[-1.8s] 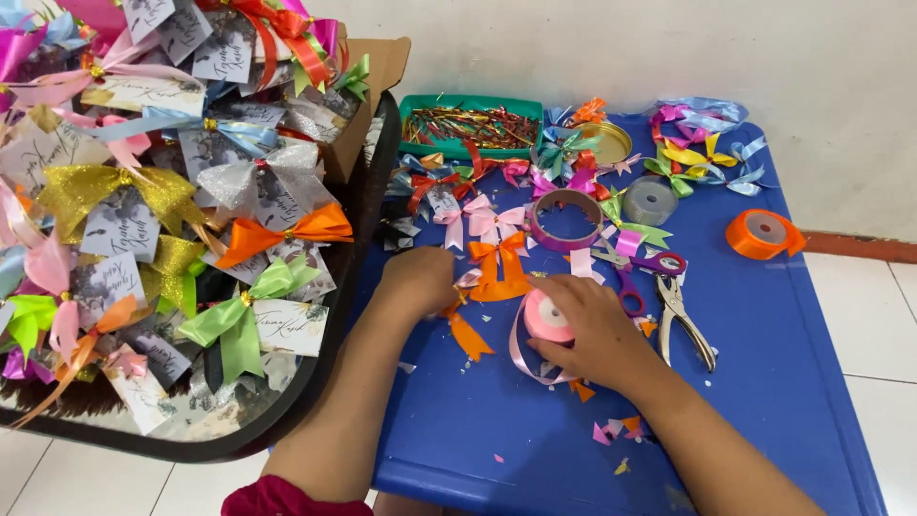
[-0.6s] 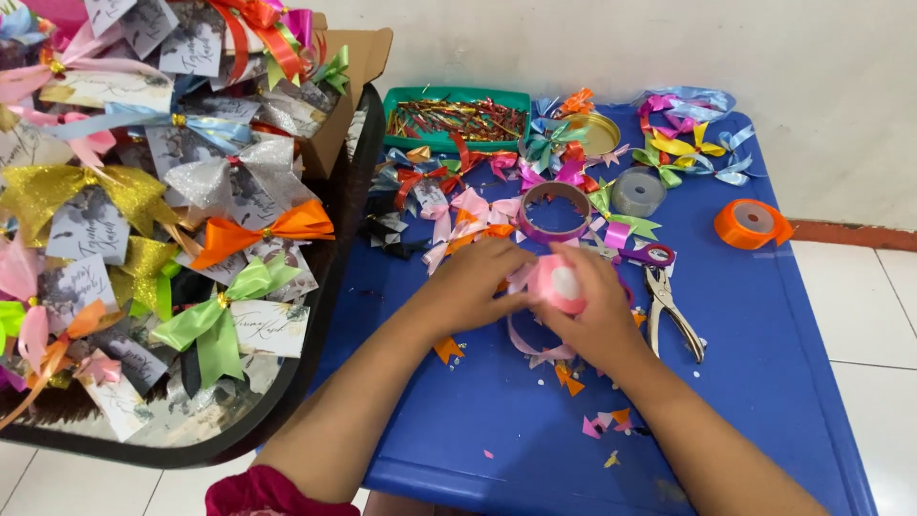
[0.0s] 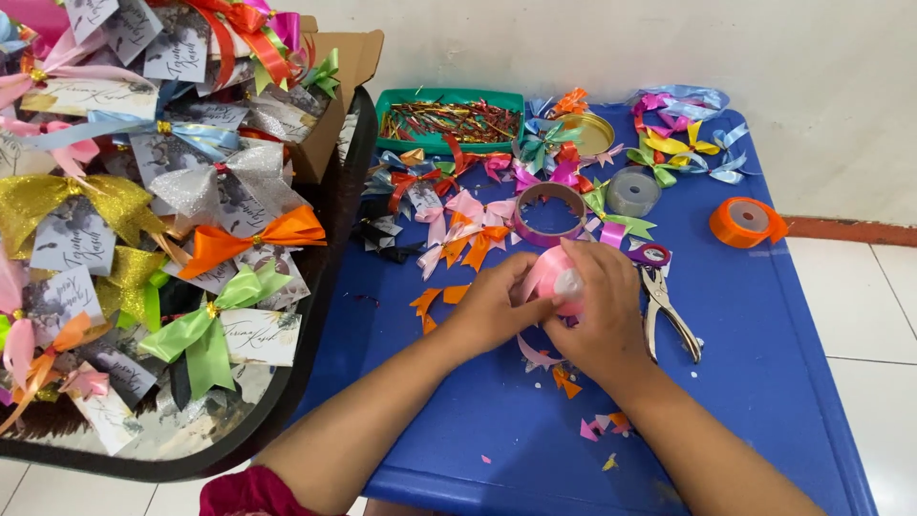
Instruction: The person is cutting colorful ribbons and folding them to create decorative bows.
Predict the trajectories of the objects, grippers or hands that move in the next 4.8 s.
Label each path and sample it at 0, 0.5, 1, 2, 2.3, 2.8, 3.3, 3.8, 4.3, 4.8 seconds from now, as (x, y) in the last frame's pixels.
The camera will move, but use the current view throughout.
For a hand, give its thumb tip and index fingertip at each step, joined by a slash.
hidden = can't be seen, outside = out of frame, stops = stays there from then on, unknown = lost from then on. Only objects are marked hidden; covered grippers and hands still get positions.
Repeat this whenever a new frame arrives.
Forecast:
pink ribbon roll: (559, 282) (556, 267) (553, 269) (574, 266) (561, 265) (512, 250) (513, 261) (538, 317) (546, 357) (565, 390)
left hand: (561, 301)/(554, 267) (545, 281)/(544, 252) (539, 282)/(538, 253) (554, 287)/(543, 232) (562, 293)/(529, 230) (509, 247)/(499, 211) (506, 250)/(508, 230) (538, 299)/(563, 287) (562, 336)/(580, 332) (602, 376)/(562, 379)
right hand: (542, 292)/(565, 242) (569, 275)/(579, 234) (562, 276)/(571, 243) (588, 256)/(571, 243) (583, 271)/(557, 255) (495, 344)/(515, 255) (569, 271)/(563, 267) (603, 255)/(601, 259) (553, 279)/(551, 281) (541, 284)/(538, 287)

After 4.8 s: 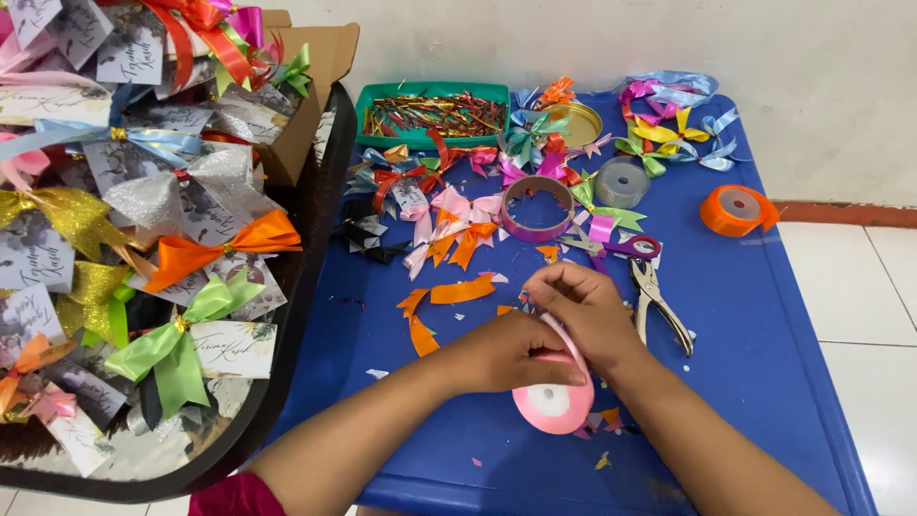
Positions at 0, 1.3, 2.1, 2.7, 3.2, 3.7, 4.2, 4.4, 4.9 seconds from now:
pink ribbon roll: (553, 391) (516, 341) stops
purple-handled scissors: (608, 251) (609, 269) (628, 261) (542, 293) (541, 292) (543, 293) (534, 296) stops
left hand: (590, 376)/(551, 380) (522, 281)/(525, 258) (496, 237)/(508, 252) (510, 250)/(522, 253) (514, 253)/(524, 258) (516, 252)/(522, 252) stops
right hand: (528, 281)/(525, 284) (618, 289)/(622, 248) (614, 286)/(606, 241) (545, 318)/(529, 293) (543, 322)/(529, 291) (543, 320)/(530, 295) (532, 325)/(522, 295) stops

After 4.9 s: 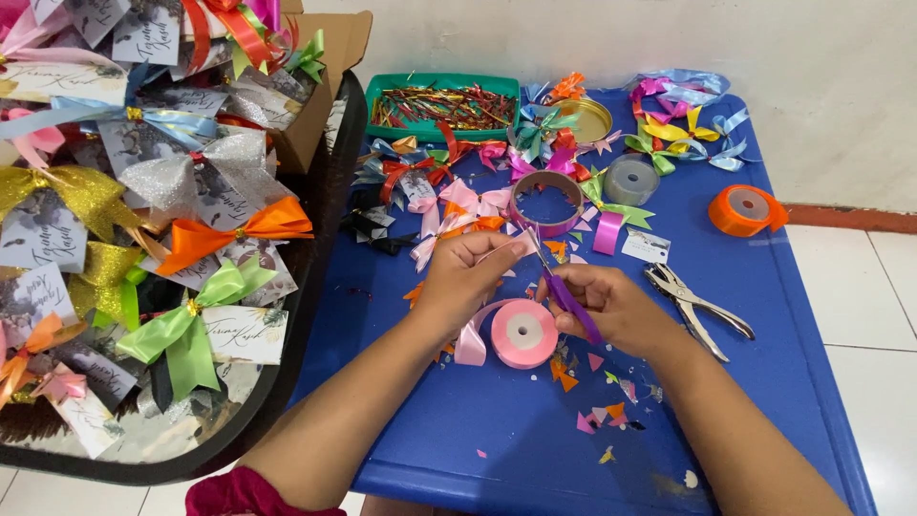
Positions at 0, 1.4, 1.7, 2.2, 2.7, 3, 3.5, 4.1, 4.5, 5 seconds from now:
pink ribbon roll: (523, 333) (523, 333) (523, 333) (523, 333) (528, 343) (527, 339) (526, 322) (524, 302) stops
purple-handled scissors: (557, 285) (551, 290) (590, 269) (649, 226) (652, 252) (635, 261) (628, 249) (607, 254) stops
left hand: (521, 247)/(527, 250) (520, 245)/(525, 251) (514, 244)/(523, 247) (505, 237)/(545, 222) (564, 364)/(568, 313) (543, 349)/(569, 315) (538, 327)/(564, 286) (541, 315)/(561, 255) (555, 315)/(550, 225) (557, 297)/(557, 240)
right hand: (544, 318)/(532, 289) (541, 322)/(537, 300) (562, 282)/(563, 259) (642, 263)/(664, 207) (645, 286)/(660, 225) (639, 296)/(642, 231) (625, 289)/(617, 239) (584, 273)/(577, 259) (539, 280)/(540, 273) (620, 233)/(613, 233)

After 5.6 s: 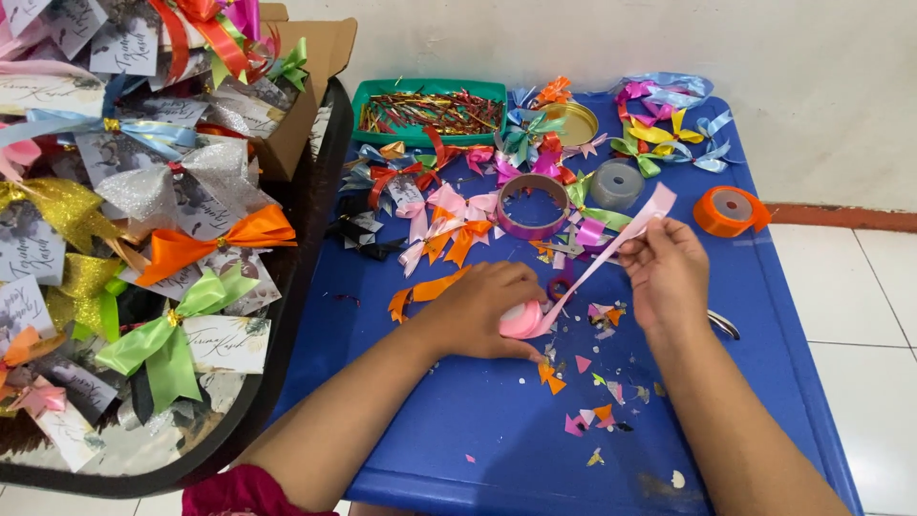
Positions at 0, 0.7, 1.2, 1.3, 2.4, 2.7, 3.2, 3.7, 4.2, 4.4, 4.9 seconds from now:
pink ribbon roll: (519, 317) (519, 319) (515, 318) (513, 316) (497, 305) (491, 298) (481, 276) (481, 284) (503, 290) (526, 278) (585, 246)
left hand: (540, 364)/(547, 298) (534, 350)/(539, 317) (534, 339)/(533, 318) (536, 334)/(533, 315) (490, 263)/(528, 248) (486, 264)/(520, 231) (458, 240)/(500, 236) (460, 249)/(487, 245) (506, 318)/(526, 257) (530, 321)/(555, 274) (549, 304)/(557, 260)
right hand: (655, 221)/(650, 221) (789, 211)/(783, 211) (854, 219)/(860, 214) (743, 204)/(791, 183) (529, 299)/(512, 266) (542, 281)/(522, 251) (507, 311)/(501, 251) (481, 328)/(487, 278) (509, 304)/(477, 312) (515, 296)/(496, 297) (544, 291)/(582, 220)

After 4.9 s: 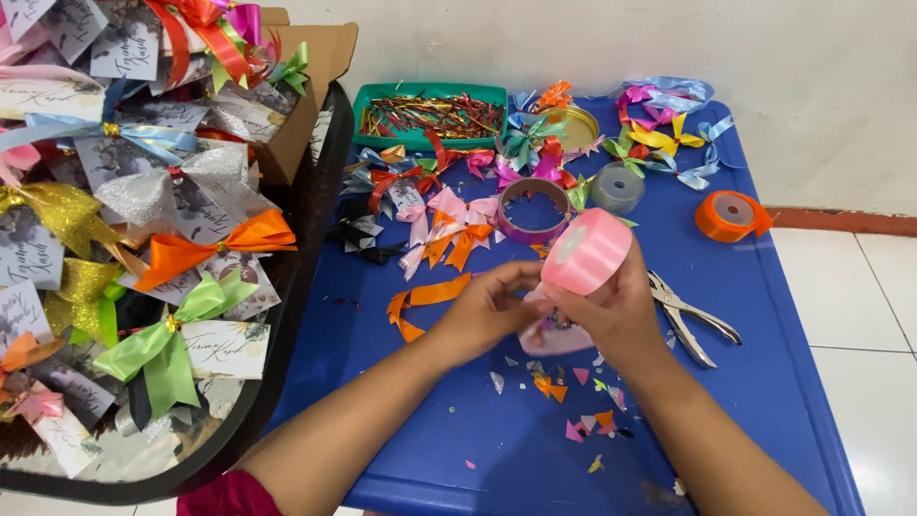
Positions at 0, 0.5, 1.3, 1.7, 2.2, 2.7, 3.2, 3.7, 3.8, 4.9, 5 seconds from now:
pink ribbon roll: (587, 252) (569, 256) (506, 325) (538, 370) (544, 329) (509, 270) (672, 218) (658, 222) (667, 222) stops
magenta ribbon roll: (533, 211) (533, 211) (533, 211) (533, 211) (533, 211) (533, 211) (533, 211) (533, 211) (533, 211) (528, 252) (519, 252)
left hand: (551, 310)/(559, 266) (547, 294)/(556, 302) (518, 263)/(542, 265) (527, 282)/(553, 289) (548, 330)/(530, 260) (508, 263)/(489, 225) (547, 311)/(545, 267) (516, 299)/(521, 267) (519, 304)/(524, 276) (550, 302)/(538, 294) (546, 297)/(532, 302)
right hand: (546, 297)/(584, 225) (564, 265)/(577, 215) (499, 349)/(516, 304) (502, 321)/(504, 295) (545, 264)/(549, 250) (517, 293)/(527, 246) (674, 219)/(704, 205) (634, 233)/(635, 214) (569, 260)/(563, 238) (575, 251)/(567, 227) (549, 274)/(554, 228)

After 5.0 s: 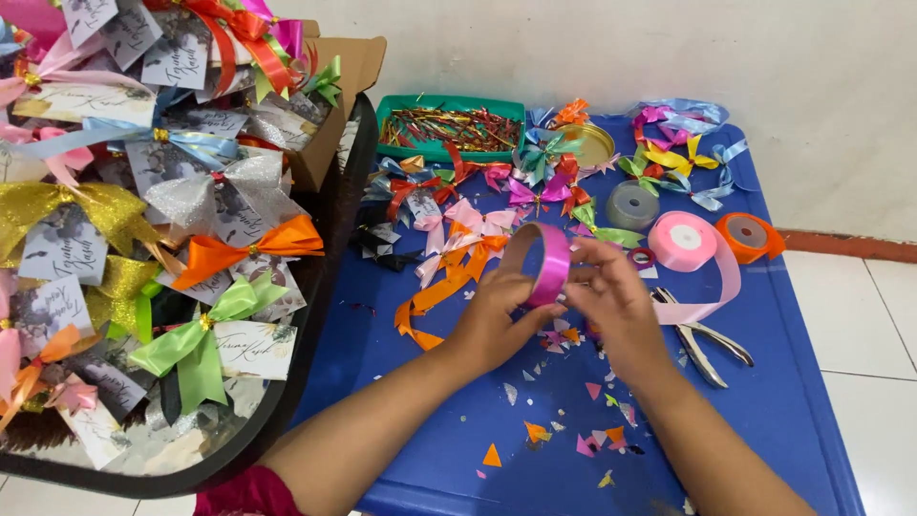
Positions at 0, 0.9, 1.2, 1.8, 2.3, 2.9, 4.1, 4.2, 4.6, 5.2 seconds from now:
magenta ribbon roll: (536, 264) (540, 260) (554, 272) (564, 298) (548, 270) (561, 267) (517, 282) (518, 287) (531, 303) (511, 301)
left hand: (564, 309)/(549, 314) (557, 305)/(560, 264) (557, 320)/(562, 305) (581, 341)/(558, 347) (570, 319)/(559, 325) (568, 306)/(563, 305) (500, 256)/(513, 226) (502, 256)/(520, 233) (531, 280)/(558, 283) (526, 262)/(532, 255)
right hand: (568, 287)/(573, 242) (552, 291)/(555, 272) (534, 314)/(569, 268) (606, 261)/(588, 322) (566, 291)/(556, 305) (590, 277)/(571, 288) (539, 312)/(533, 330) (539, 312)/(535, 333) (546, 314)/(539, 327) (534, 324)/(523, 326)

